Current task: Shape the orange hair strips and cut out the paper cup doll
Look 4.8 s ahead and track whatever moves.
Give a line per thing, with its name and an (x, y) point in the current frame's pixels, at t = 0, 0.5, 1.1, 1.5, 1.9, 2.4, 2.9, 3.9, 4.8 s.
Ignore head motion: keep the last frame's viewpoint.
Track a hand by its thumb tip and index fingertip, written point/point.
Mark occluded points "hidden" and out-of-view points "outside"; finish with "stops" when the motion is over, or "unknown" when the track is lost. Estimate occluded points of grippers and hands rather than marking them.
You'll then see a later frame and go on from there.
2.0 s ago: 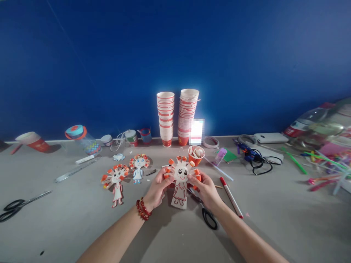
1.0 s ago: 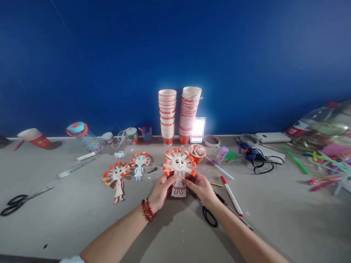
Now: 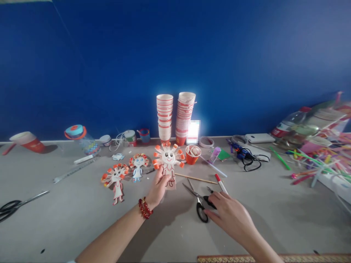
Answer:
paper cup doll with orange hair strips: (169, 163) (165, 163) (166, 165) (171, 168) (172, 171) stops
black-handled scissors: (200, 199) (196, 192) (183, 190) stops
left hand: (170, 174)/(169, 165) (169, 176)/(166, 165) (166, 175)/(167, 168) (171, 178)/(171, 172) (172, 180)/(173, 175) (174, 180)/(174, 174) (174, 180)/(175, 174) (172, 177)/(175, 180) (174, 178)/(177, 180)
right hand: (208, 207)/(211, 206) (201, 199)/(202, 199) (183, 195)/(188, 197) (184, 197)/(187, 200) (183, 199)/(189, 200) (184, 198)/(190, 200) (183, 199)/(192, 200) (181, 198)/(189, 201) (182, 198)/(187, 202)

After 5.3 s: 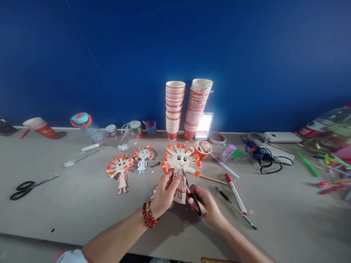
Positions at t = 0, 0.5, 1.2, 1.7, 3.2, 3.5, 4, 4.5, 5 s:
paper cup doll with orange hair strips: (180, 169) (180, 170) (183, 175) (183, 174) (184, 179) (183, 179) (177, 171) (168, 166) (175, 171)
black-handled scissors: (190, 191) (190, 192) (191, 193) (191, 193) (191, 194) (191, 194) (189, 192) (191, 193) (192, 206)
left hand: (181, 175)/(184, 180) (180, 177)/(183, 177) (184, 180)/(187, 183) (184, 179)/(187, 181) (182, 179)/(183, 186) (182, 178)/(183, 184) (175, 172)/(177, 171) (166, 166)/(166, 163) (175, 174)/(178, 172)
right hand: (188, 198)/(193, 202) (188, 200)/(194, 202) (190, 204)/(192, 201) (190, 202)/(192, 202) (190, 205)/(191, 201) (190, 204)/(191, 200) (187, 203)/(191, 201) (199, 200)/(198, 192) (188, 185)/(187, 183)

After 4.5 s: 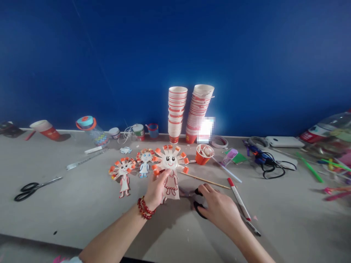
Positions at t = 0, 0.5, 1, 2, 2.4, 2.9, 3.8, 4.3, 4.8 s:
paper cup doll with orange hair strips: (171, 169) (178, 174) (180, 178) (182, 184) (183, 183) (182, 185) (182, 183) (183, 183) (186, 183)
black-handled scissors: (193, 197) (197, 214) stops
left hand: (169, 169)/(169, 167) (178, 177)/(180, 176) (181, 180)/(184, 175) (183, 184)/(185, 178) (184, 182)/(185, 177) (184, 183)/(186, 179) (184, 183)/(185, 178) (185, 183)/(186, 178) (172, 176)/(178, 173)
right hand: (202, 204)/(201, 196) (191, 188)/(189, 186) (186, 183)/(186, 183) (188, 188)/(188, 190) (189, 186)/(188, 188) (188, 189)/(188, 193) (188, 187)/(188, 190) (189, 187)/(186, 186) (191, 185)/(191, 185)

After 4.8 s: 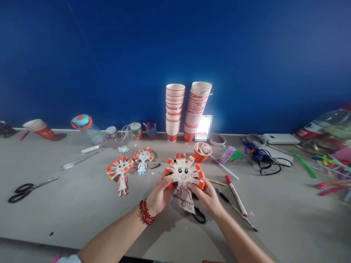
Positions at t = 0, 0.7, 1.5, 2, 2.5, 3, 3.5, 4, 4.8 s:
paper cup doll with orange hair strips: (184, 182) (181, 195) (187, 200) (187, 203) (188, 202) (188, 203) (185, 198) (180, 192) (181, 176)
left hand: (170, 175)/(176, 171) (167, 186)/(174, 176) (182, 200)/(179, 194) (187, 197)/(177, 194) (189, 197)/(183, 196) (188, 197)/(184, 195) (184, 191)/(179, 191) (179, 187)/(181, 179) (165, 186)/(175, 175)
right hand: (189, 184)/(189, 184) (188, 193)/(188, 192) (190, 195)/(193, 197) (190, 194)/(192, 194) (192, 194)/(192, 191) (190, 195)/(191, 193) (188, 193)/(191, 188) (205, 172)/(194, 169) (190, 178)/(186, 177)

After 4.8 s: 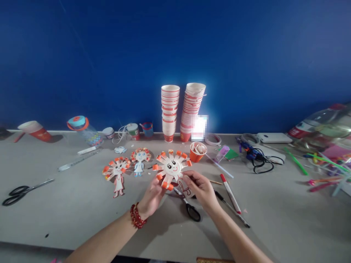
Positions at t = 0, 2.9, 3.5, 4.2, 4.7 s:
paper cup doll with orange hair strips: (175, 175) hidden (164, 167) stops
black-handled scissors: (187, 204) (170, 185) stops
right hand: (185, 177)/(181, 176) (172, 192)/(175, 193) (173, 193)/(178, 195) stops

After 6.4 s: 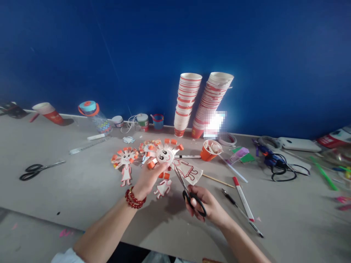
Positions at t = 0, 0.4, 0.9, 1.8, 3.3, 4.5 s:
paper cup doll with orange hair strips: (172, 160) (172, 159) (178, 165) (181, 168) (180, 168) (176, 161)
left hand: (168, 163)/(167, 161) (168, 163)/(168, 161) (175, 168)/(174, 167) (177, 172)/(179, 169) (177, 171)/(177, 169) (171, 164)/(172, 163)
right hand: (190, 200)/(190, 202) (191, 195)/(190, 201) (191, 196)/(188, 198) (192, 196)/(189, 197) (190, 196)/(190, 194) (191, 199)/(192, 204)

